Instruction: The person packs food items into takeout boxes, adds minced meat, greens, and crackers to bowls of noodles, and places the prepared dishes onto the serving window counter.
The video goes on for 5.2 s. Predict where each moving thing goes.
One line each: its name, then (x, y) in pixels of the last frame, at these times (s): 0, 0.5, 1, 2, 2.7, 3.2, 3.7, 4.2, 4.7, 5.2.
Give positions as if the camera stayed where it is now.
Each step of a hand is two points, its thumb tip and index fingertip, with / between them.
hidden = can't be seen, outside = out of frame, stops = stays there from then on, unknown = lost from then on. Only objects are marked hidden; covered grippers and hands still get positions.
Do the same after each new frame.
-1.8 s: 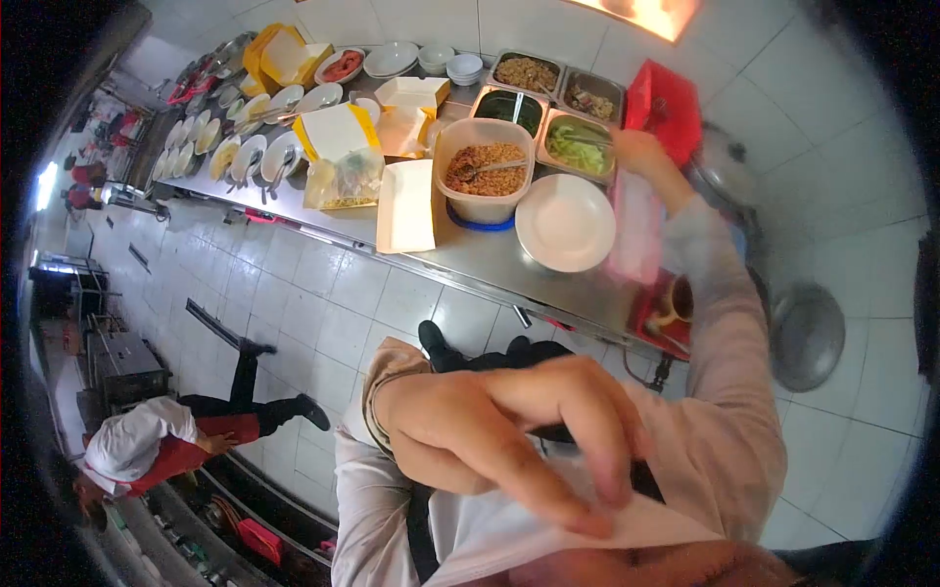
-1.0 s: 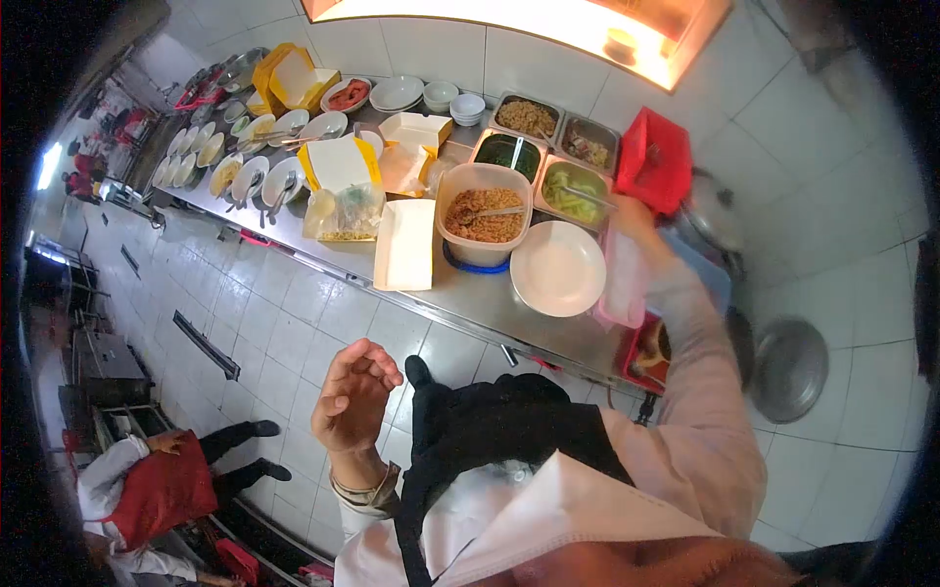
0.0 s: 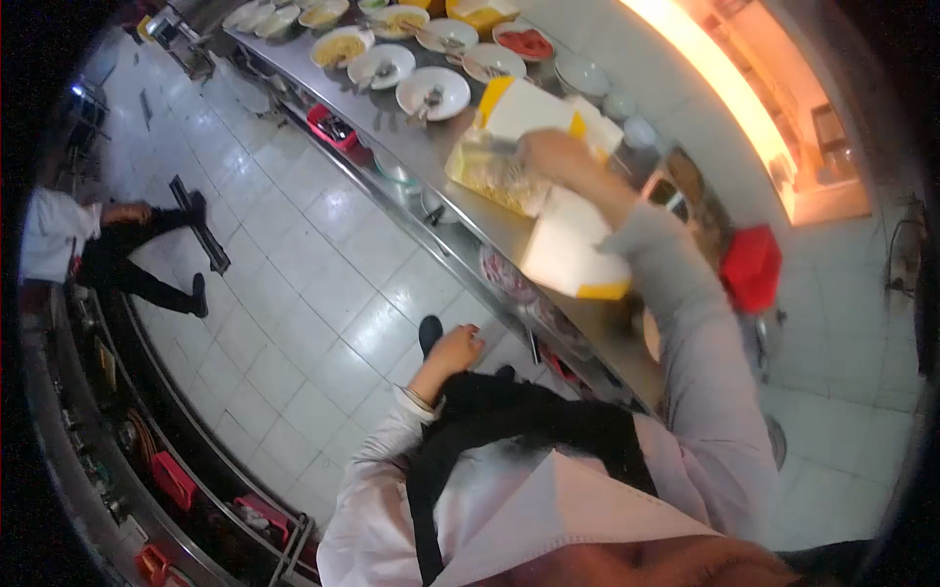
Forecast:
metal tongs: (496, 145) (556, 382) (627, 412) hidden (631, 391) (628, 404) (625, 417) (622, 431) (544, 270) (471, 233)
left hand: (482, 338)/(475, 327) (505, 393)/(493, 385) (539, 419)/(528, 410) (642, 377)/(634, 368) (625, 391)/(612, 376) (627, 388)/(612, 375) (629, 393)/(631, 382) (598, 391)/(613, 389) (466, 333)/(482, 315) (387, 339)/(397, 326)
right hand: (525, 157)/(529, 150) (569, 395)/(567, 386) (641, 398)/(647, 400) (646, 391)/(652, 383) (635, 399)/(640, 393) (638, 405)/(644, 400) (647, 411)/(651, 406) (628, 445)/(630, 443) (562, 296)/(565, 285) (481, 265)/(489, 253)

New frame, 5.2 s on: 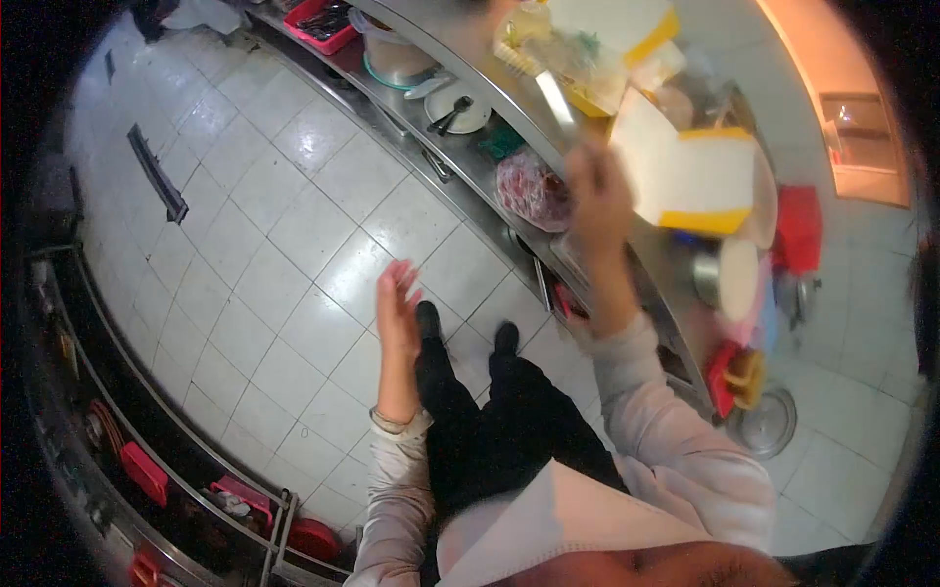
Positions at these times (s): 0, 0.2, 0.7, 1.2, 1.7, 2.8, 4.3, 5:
metal tongs: (555, 100) (448, 246) (456, 265) (439, 273) (381, 331) (646, 299) hidden hidden
red sauce packet: hidden hidden hidden hidden (532, 225) (504, 42) stops
left hand: (386, 275)/(397, 258) (467, 244)/(485, 234) (490, 255)/(498, 260) (473, 261)/(480, 263) (403, 325)/(411, 325) (756, 382)/(739, 313) (307, 161)/(308, 170) (255, 274)/(260, 279)
right hand: (571, 148)/(578, 136) (480, 282)/(481, 262) (600, 260)/(590, 262) (561, 202)/(555, 202) (551, 210)/(543, 204) (711, 370)/(716, 345) outside outside

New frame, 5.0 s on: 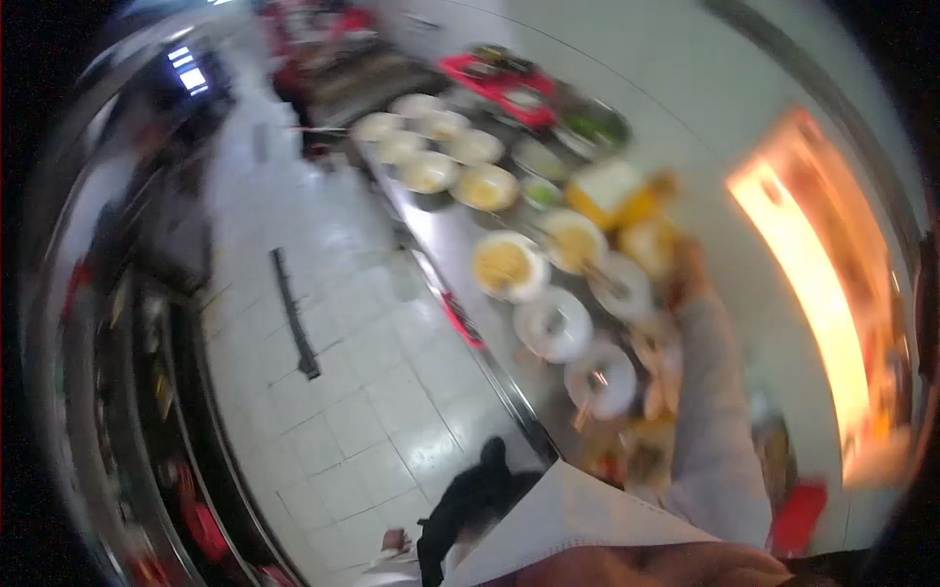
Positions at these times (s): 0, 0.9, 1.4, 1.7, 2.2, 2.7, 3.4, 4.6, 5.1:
yellow takeout box with food: (634, 452) (645, 458) (636, 452) (672, 444) (834, 331) (836, 304) hidden (827, 273) (827, 273)
empty yellow takeout box: (681, 536) (681, 536) (681, 536) (681, 536) (681, 536) (681, 536) (681, 536) (650, 524) (653, 490)
red sauce packet: (604, 464) (604, 464) (595, 468) (616, 474) (813, 303) hidden hidden hidden hidden
left hand: (402, 522)/(404, 523) (596, 466)/(592, 458) (606, 462)/(598, 458) (626, 472)/(622, 473) (825, 294)/(818, 296) (818, 238)/(804, 242) unknown
right hand: (679, 232)/(670, 233) (680, 486)/(689, 480) (688, 461)/(690, 458) (734, 459)/(733, 451) (861, 374)/(858, 367) (854, 338)/(851, 342) (862, 367)/(855, 353) (689, 556)/(694, 549) outside

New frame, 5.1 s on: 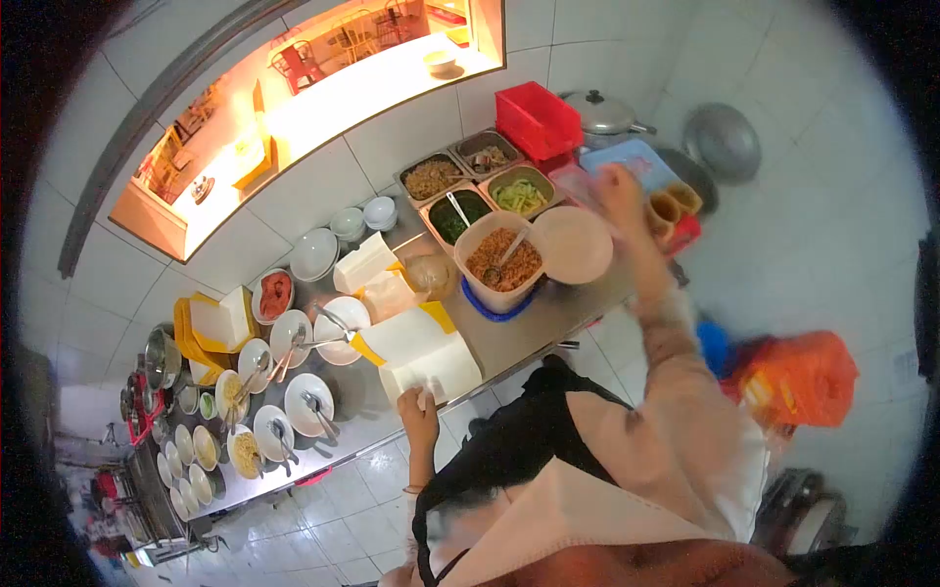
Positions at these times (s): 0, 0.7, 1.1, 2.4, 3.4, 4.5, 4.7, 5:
small clear plastic bag: hidden hidden hidden (635, 171) hidden (573, 393) (558, 428) (529, 491)
left hand: (429, 393)/(420, 388) (513, 418)/(496, 426) (546, 372)/(527, 375) (640, 205)/(627, 194) (612, 177)/(607, 176) (566, 390)/(574, 403) (537, 432)/(553, 435) (537, 496)/(537, 497)
right hand: (604, 173)/(603, 167) (610, 186)/(609, 189) (615, 167)/(614, 165) (630, 157)/(636, 155) (764, 114)/(760, 104) (567, 319)/(561, 302) (569, 441)/(560, 429) (543, 478)/(539, 474)

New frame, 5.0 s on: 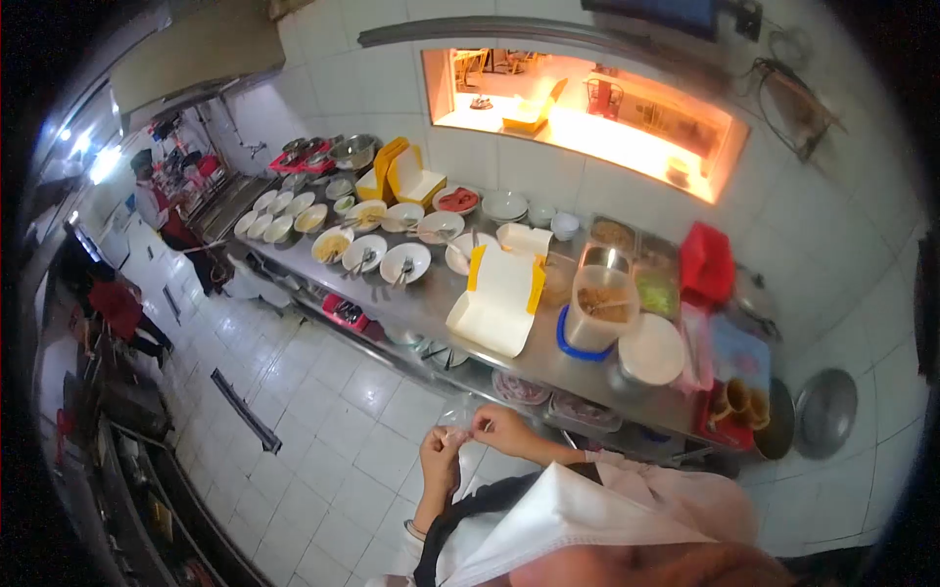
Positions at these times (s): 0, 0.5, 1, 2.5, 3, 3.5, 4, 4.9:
small clear plastic bag: (458, 421) (453, 437) (548, 332) hidden hidden hidden hidden hidden
steel pan of minced meat: (656, 255) (656, 255) (656, 255) (656, 255) (651, 251) (652, 255) (650, 249) (573, 186)
small metal scoop: (647, 250) (647, 250) (647, 250) (647, 250) (647, 250) (647, 250) (647, 250) (566, 193)
left hand: (458, 428)/(457, 431) (450, 434)/(446, 433) (551, 334)/(554, 328) (589, 232)/(583, 237) (620, 231)/(614, 228) (650, 252)/(648, 259) (638, 255)/(633, 256) (551, 175)/(563, 189)
right hand: (475, 427)/(476, 422) (467, 432)/(470, 424) (686, 333)/(688, 329) (639, 249)/(640, 246) (664, 243)/(667, 241) (659, 247)/(669, 240) (663, 243)/(670, 239) (598, 166)/(589, 156)

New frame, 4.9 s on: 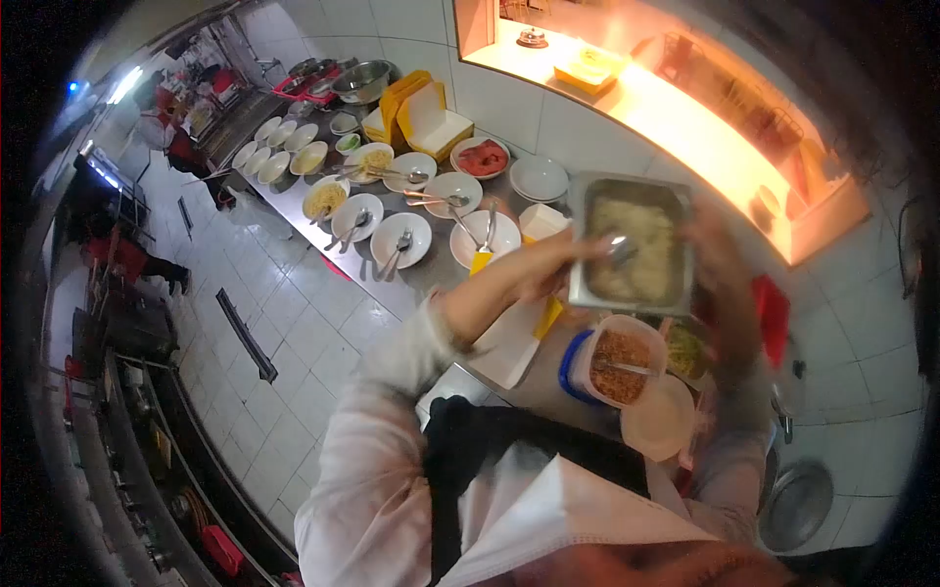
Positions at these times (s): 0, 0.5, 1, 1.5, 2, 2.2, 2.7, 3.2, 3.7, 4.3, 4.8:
steel pan of minced meat: (632, 247) (292, 294) (253, 282) (262, 238) (260, 213) (265, 211) (267, 198) (275, 202) stops
small metal scoop: (617, 247) (263, 307) (226, 281) (245, 237) (243, 206) (242, 205) (261, 185) (295, 179) (299, 167) (292, 178) (274, 169)
left hand: (602, 226)/(615, 235) (290, 324)/(285, 296) (245, 304)/(238, 281) (254, 252)/(244, 242) (249, 227)/(249, 212) (253, 224)/(252, 205) (255, 209)/(261, 192) (263, 212)/(268, 197) (262, 214)/(265, 199) (262, 212)/(265, 198) (261, 204)/(267, 189)
right hand: (680, 223)/(670, 195) (301, 319)/(301, 300) (255, 283)/(255, 280) (266, 242)/(269, 246) (265, 214)/(266, 219) (266, 212)/(265, 218) (284, 197)/(283, 201) (313, 203)/(316, 196) (315, 192)/(319, 183) (310, 201)/(316, 192) (299, 180)/(300, 178)

